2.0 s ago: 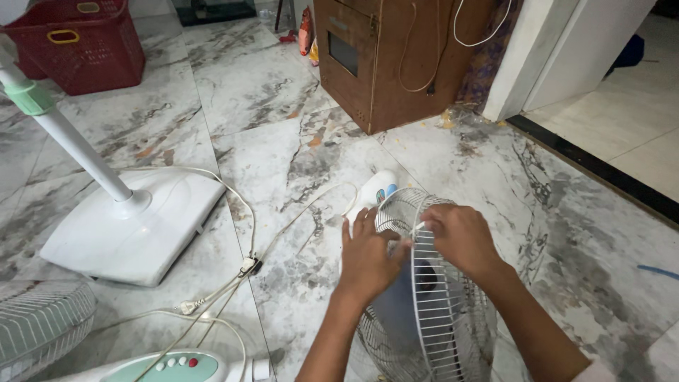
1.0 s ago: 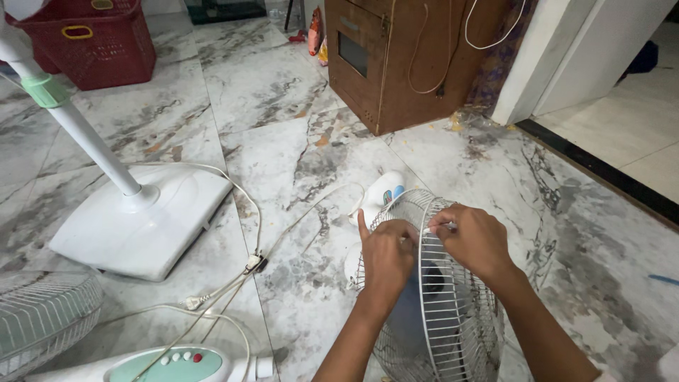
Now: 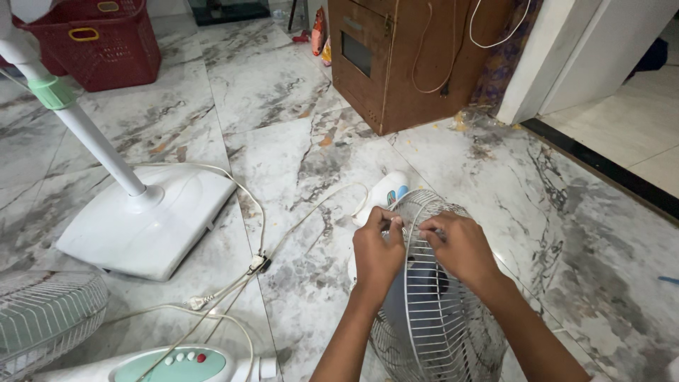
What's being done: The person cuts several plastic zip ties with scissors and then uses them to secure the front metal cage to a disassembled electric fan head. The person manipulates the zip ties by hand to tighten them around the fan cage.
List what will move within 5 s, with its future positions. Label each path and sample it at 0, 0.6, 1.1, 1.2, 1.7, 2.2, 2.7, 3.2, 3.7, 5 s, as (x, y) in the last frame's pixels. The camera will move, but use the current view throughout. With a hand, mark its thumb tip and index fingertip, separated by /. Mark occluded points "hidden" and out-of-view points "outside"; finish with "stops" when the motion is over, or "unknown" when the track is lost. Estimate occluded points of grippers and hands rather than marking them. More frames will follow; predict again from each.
round wire fan cage: (448, 297) (431, 293) (428, 294) (429, 294) (443, 294) (444, 294) (424, 292) stops
white plastic zip tie: (410, 228) (390, 213) (388, 213) (390, 212) (390, 220) (386, 218) (378, 213) stops
left hand: (398, 219)/(395, 219) (386, 209)/(386, 211) (377, 210)/(381, 209) (374, 214)/(379, 210) (374, 222)/(378, 215) (379, 218)/(380, 216) (361, 198)/(364, 202) (358, 196)/(362, 200) (353, 197)/(358, 202) (337, 205)/(342, 203)
right hand: (424, 234)/(423, 229) (398, 229)/(397, 214) (392, 223)/(392, 224) (398, 224)/(397, 226) (404, 236)/(404, 237) (390, 228)/(391, 227) (393, 232)/(397, 224) (395, 212)/(402, 209) (390, 202)/(396, 202) (391, 198)/(394, 206)

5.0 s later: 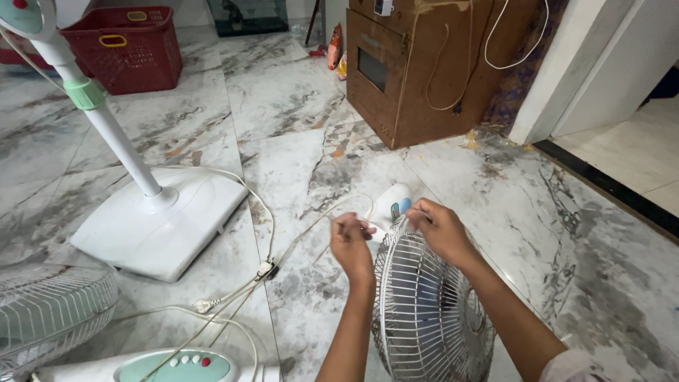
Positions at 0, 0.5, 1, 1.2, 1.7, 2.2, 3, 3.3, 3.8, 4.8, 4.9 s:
round wire fan cage: (437, 306) (438, 306) (440, 307) (440, 308) (437, 311) (434, 308) (436, 316) (433, 316) (432, 320) (436, 313) (437, 313)
white plastic zip tie: (390, 229) (393, 225) (396, 233) (396, 236) (395, 232) (398, 226) (396, 208) (396, 207) (398, 208) (399, 189) (400, 189)
left hand: (353, 217)/(357, 215) (385, 228)/(389, 229) (359, 202)/(371, 209) (352, 190)/(365, 194) (353, 185)/(367, 191) (345, 193)/(359, 196) (383, 186)/(394, 197) (386, 184)/(395, 194) (401, 164)/(404, 175) (391, 195)/(388, 200) (389, 201)/(386, 207)
right hand: (407, 213)/(409, 221) (407, 206)/(407, 216) (421, 236)/(419, 234) (423, 239)/(420, 232) (424, 216)/(428, 225) (418, 190)/(415, 204) (394, 193)/(396, 205) (399, 192)/(396, 201) (396, 200)/(392, 206) (400, 194)/(392, 206) (399, 194)/(390, 207)

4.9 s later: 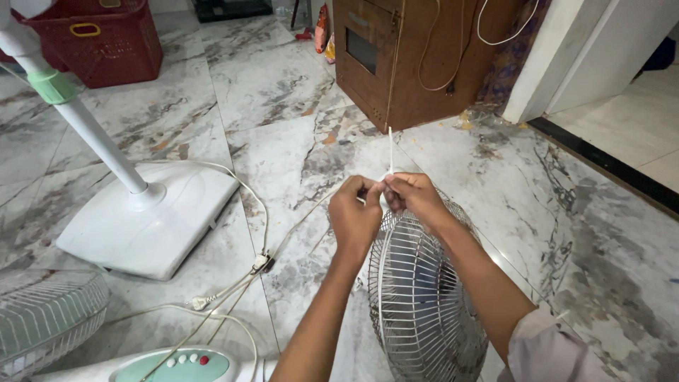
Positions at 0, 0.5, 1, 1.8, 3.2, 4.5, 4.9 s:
white plastic zip tie: (390, 172) (395, 199) (388, 213) (400, 214) (406, 198) (387, 201) (379, 179)
left hand: (379, 185)/(377, 191) (396, 211)/(388, 209) (396, 202)/(397, 197) (386, 187)/(394, 196) (348, 215)/(351, 222) (393, 190)/(394, 204) (388, 187)/(393, 202)
right hand: (390, 178)/(381, 191) (391, 195)/(385, 191) (406, 198)/(388, 189) (403, 199)/(391, 193) (419, 178)/(415, 189) (438, 166)/(432, 169) (504, 280)/(487, 288)

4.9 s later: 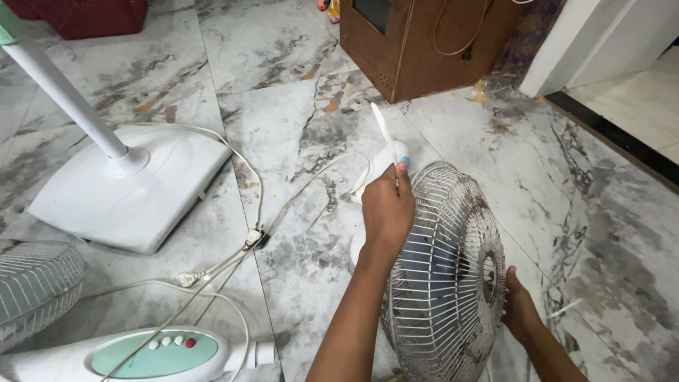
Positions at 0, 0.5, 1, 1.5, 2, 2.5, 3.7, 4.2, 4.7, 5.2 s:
white plastic zip tie: (393, 152) (390, 154) (384, 157) (374, 162) (373, 156) (376, 156) (409, 169) (406, 180) (410, 182) (406, 188)
left hand: (403, 162)/(406, 179) (400, 163)/(404, 179) (395, 166)/(403, 187) (385, 165)/(398, 186) (386, 162)/(398, 185) (387, 162)/(398, 186) (397, 181)/(402, 170) (395, 181)/(389, 202) (368, 163)/(376, 180) (373, 174)/(381, 192)
right hand: (514, 264)/(493, 271) (511, 257)/(502, 262) (512, 258)/(515, 268) (498, 164)/(496, 161) (490, 181)/(488, 187) (487, 180)/(492, 179) (416, 157)/(409, 178) (420, 157)/(414, 178) (418, 157)/(415, 180) (410, 151)/(408, 172)

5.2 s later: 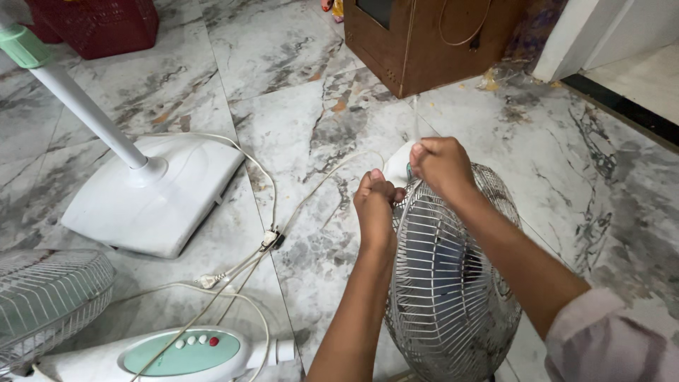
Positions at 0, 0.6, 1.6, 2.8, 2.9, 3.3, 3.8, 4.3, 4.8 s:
white plastic zip tie: (411, 183) (405, 182) (408, 170) (396, 159) (396, 159) (399, 178) (407, 174) (407, 173) (415, 182)
left hand: (376, 171)/(385, 188) (375, 173)/(388, 187) (371, 174)/(383, 193) (397, 145)/(386, 152) (395, 149)/(383, 158) (400, 171)/(394, 171) (413, 181)/(406, 188) (398, 168)/(411, 168) (377, 182)/(385, 178)
right hand: (413, 146)/(412, 167) (406, 141)/(405, 153) (410, 129)/(404, 150) (402, 166)/(401, 175) (401, 164)/(403, 176) (404, 160)/(400, 174) (407, 165)/(407, 168) (405, 160)/(404, 157) (448, 164)/(442, 179)

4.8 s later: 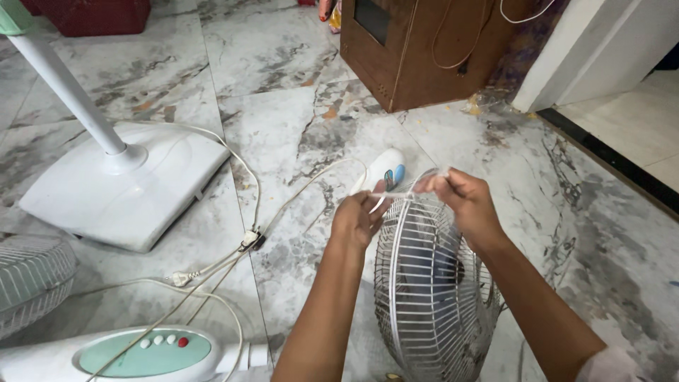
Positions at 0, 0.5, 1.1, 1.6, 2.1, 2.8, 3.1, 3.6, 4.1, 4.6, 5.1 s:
round wire fan cage: (441, 281) (435, 283) (434, 268) (435, 262) (443, 272) stops
white plastic zip tie: (401, 195) (405, 204) (405, 204) (401, 201) (404, 197) (402, 190) (392, 183) (400, 189) (401, 197) (397, 197) (396, 177)
left hand: (362, 193)/(371, 189) (360, 182)/(359, 179) (362, 163)/(364, 161) (363, 161)/(365, 159) (377, 198)/(378, 178) (410, 190)/(402, 187) (402, 184)/(404, 180) (409, 196)/(408, 189) (406, 215)/(411, 191) (407, 208)/(405, 191) (420, 185)/(393, 189)
right hand: (436, 179)/(429, 194) (437, 201)/(441, 220) (441, 204)/(440, 221) (426, 213)/(421, 226) (460, 200)/(447, 191) (497, 259)/(483, 267) (498, 262)/(475, 265) (501, 256)/(474, 261) stops

